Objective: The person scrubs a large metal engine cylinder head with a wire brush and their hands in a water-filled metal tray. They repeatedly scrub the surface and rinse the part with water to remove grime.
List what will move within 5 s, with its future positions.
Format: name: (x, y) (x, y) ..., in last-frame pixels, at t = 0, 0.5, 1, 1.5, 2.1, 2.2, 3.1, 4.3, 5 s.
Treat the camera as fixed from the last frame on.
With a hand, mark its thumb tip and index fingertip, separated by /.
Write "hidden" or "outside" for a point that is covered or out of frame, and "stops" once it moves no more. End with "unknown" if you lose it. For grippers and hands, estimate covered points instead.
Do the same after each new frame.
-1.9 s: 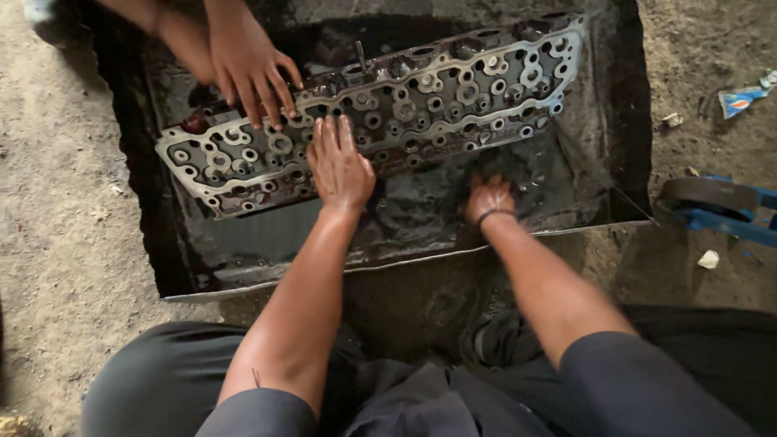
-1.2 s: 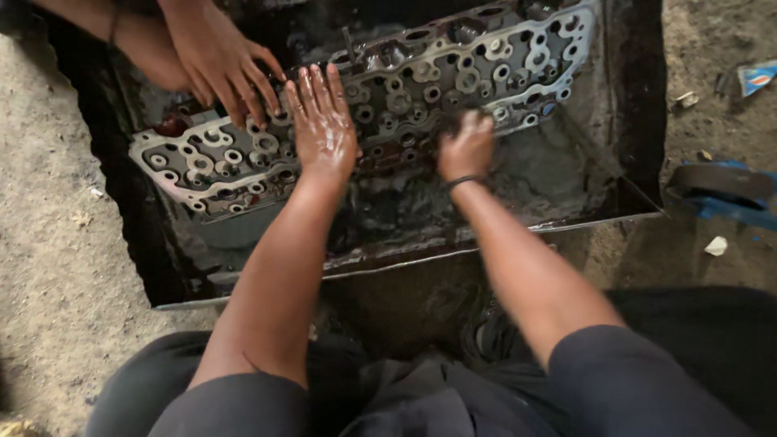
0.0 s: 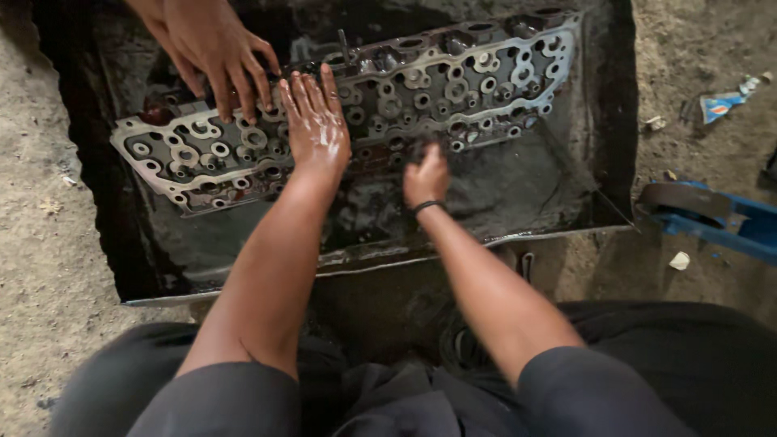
dark scrubbing pad: (420, 149) (452, 176) (546, 37) (386, 94) (397, 90) (371, 97) (458, 55) (441, 43) (435, 90)
left hand: (331, 114)/(321, 63) (334, 119)/(321, 63) (335, 125)/(322, 62) (333, 110)/(322, 55) (333, 111)/(323, 60) (332, 108)/(322, 58) (352, 141)/(326, 59) (348, 129)/(324, 60) (352, 139)/(327, 57)
right hand: (417, 164)/(428, 149) (444, 194)/(451, 174) (541, 47)/(569, 27) (382, 115)/(393, 91) (409, 102)/(410, 87) (373, 107)/(379, 85) (449, 69)/(469, 43) (442, 61)/(457, 38) (436, 92)/(454, 84)

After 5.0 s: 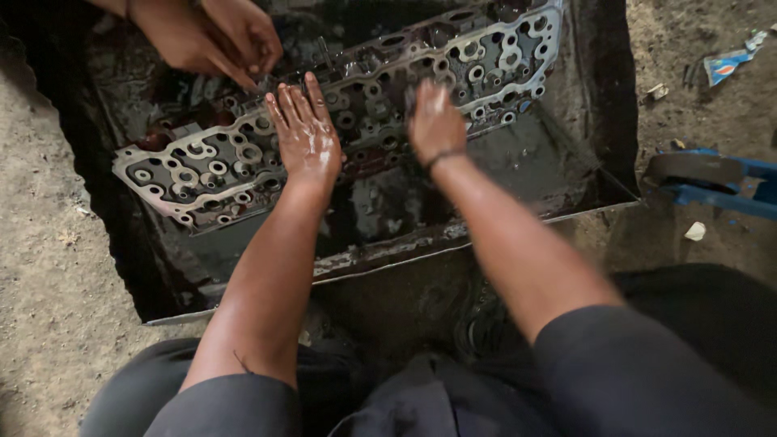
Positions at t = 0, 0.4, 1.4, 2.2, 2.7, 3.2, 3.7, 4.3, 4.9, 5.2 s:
dark scrubbing pad: (415, 97) (452, 42) (476, 105) (470, 168) (504, 37) (475, 128) (524, 63) (525, 45) (523, 47) (478, 67)
left hand: (340, 154)/(304, 80) (338, 150)/(304, 79) (346, 158)/(304, 79) (347, 160)/(306, 79) (346, 158)/(304, 79) (347, 154)/(307, 79) (351, 159)/(310, 80) stops
right hand: (417, 99)/(434, 89) (449, 61)/(468, 36) (478, 120)/(495, 105) (468, 183)/(474, 169) (509, 42)/(523, 21) (477, 135)/(494, 119) (522, 75)/(535, 50) (533, 51)/(544, 38) (543, 51)/(549, 34) (479, 86)/(492, 67)

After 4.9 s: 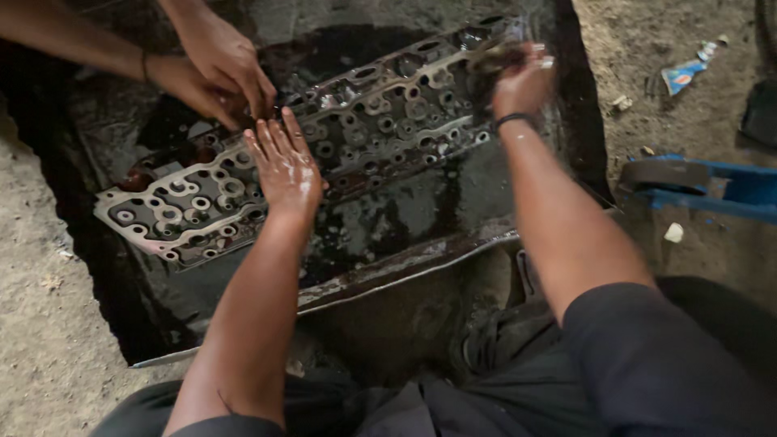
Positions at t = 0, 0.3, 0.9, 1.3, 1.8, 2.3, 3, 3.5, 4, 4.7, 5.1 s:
dark scrubbing pad: (495, 61) (451, 82) (435, 176) (424, 173) (357, 149) (346, 171) (403, 210) (352, 184) (201, 188) (271, 138) (212, 169)
left hand: (328, 185)/(282, 109) (327, 181)/(281, 108) (320, 172)/(280, 102) (323, 179)/(279, 102) (318, 172)/(279, 101) (295, 149)/(278, 103) (298, 156)/(279, 110) (312, 170)/(273, 131) (214, 177)/(195, 183) (279, 153)/(276, 136) (241, 169)/(218, 158)
right hand: (515, 64)/(519, 48) (454, 100)/(466, 82) (421, 197)/(433, 174) (419, 193)/(422, 181) (353, 168)/(359, 147) (349, 198)/(336, 170) (408, 220)/(410, 208) (347, 203)/(347, 183) (315, 158)/(322, 93) (340, 162)/(343, 76) (341, 161)/(342, 73)

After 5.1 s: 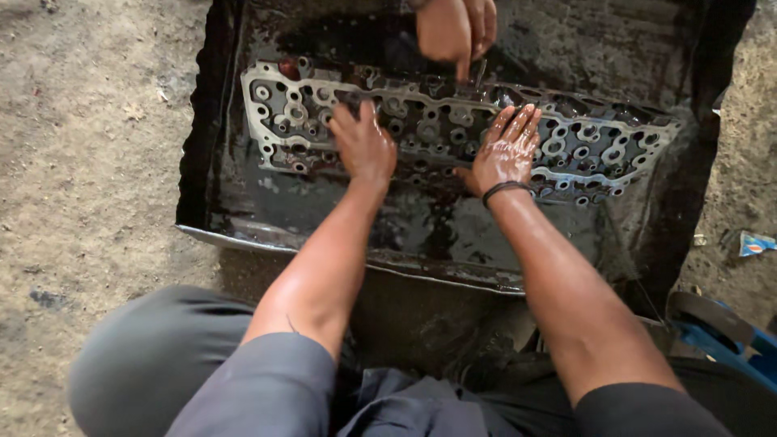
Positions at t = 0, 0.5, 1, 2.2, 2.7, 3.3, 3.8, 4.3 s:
dark scrubbing pad: (353, 106) (425, 207) (393, 193) (428, 162) (358, 138) (391, 194) (365, 197) (305, 73)
left hand: (376, 121)/(365, 100) (432, 218)/(430, 211) (411, 216)/(409, 205) (435, 173)/(432, 168) (378, 151)/(356, 139) (412, 212)/(406, 201) (396, 209)/(392, 203) (295, 77)/(282, 70)
right hand: (456, 169)/(516, 105) (483, 156)/(516, 102) (463, 173)/(516, 101) (465, 171)/(518, 95) (466, 171)/(519, 96) (467, 172)/(522, 98) stops

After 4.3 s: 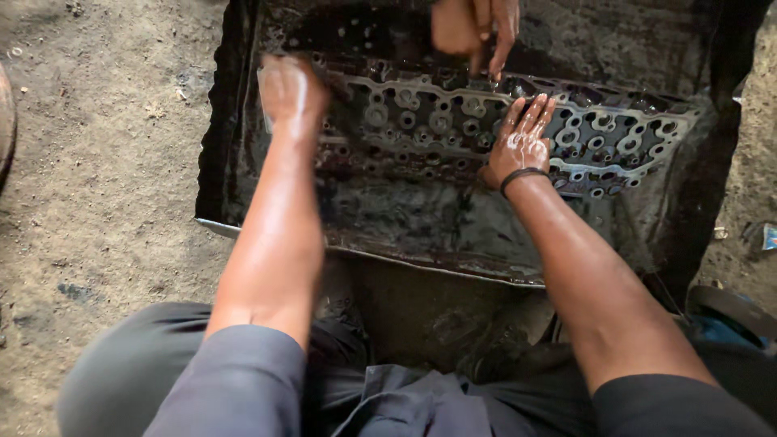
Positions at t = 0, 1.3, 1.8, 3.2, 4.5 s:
dark scrubbing pad: (313, 73) (329, 102) (301, 73) (283, 79) (374, 108)
left hand: (304, 77)/(291, 70) (335, 116)/(330, 98) (301, 99)/(282, 63) (269, 88)/(258, 81) (375, 112)/(366, 109)

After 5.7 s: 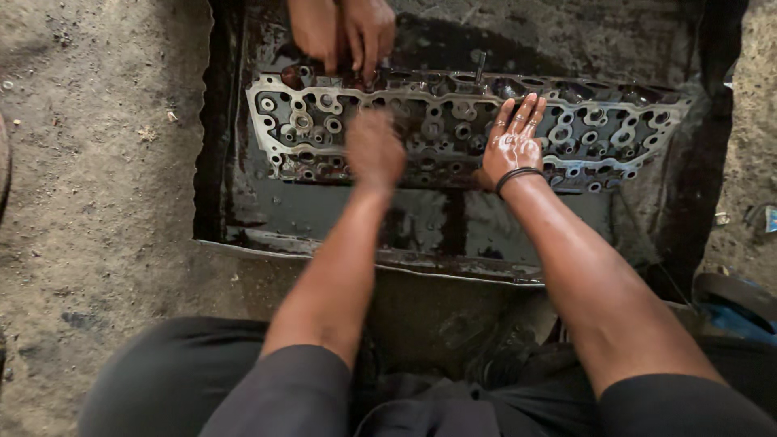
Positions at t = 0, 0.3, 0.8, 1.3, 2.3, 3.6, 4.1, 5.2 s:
dark scrubbing pad: (386, 118) (378, 117) (463, 179) (472, 220) (467, 171) (594, 132) (469, 111) (582, 121)
left hand: (387, 123)/(381, 119) (385, 132)/(384, 123) (467, 187)/(460, 183) (451, 229)/(435, 221) (458, 178)/(456, 177) (393, 123)/(394, 72) (392, 121)/(393, 73) (397, 135)/(395, 73)
right hand: (478, 162)/(515, 95) (476, 167)/(515, 95) (492, 160)/(502, 148) (487, 223)/(495, 219) (468, 178)/(473, 164) (594, 132)/(602, 131) (470, 123)/(474, 102) (581, 135)/(596, 116)

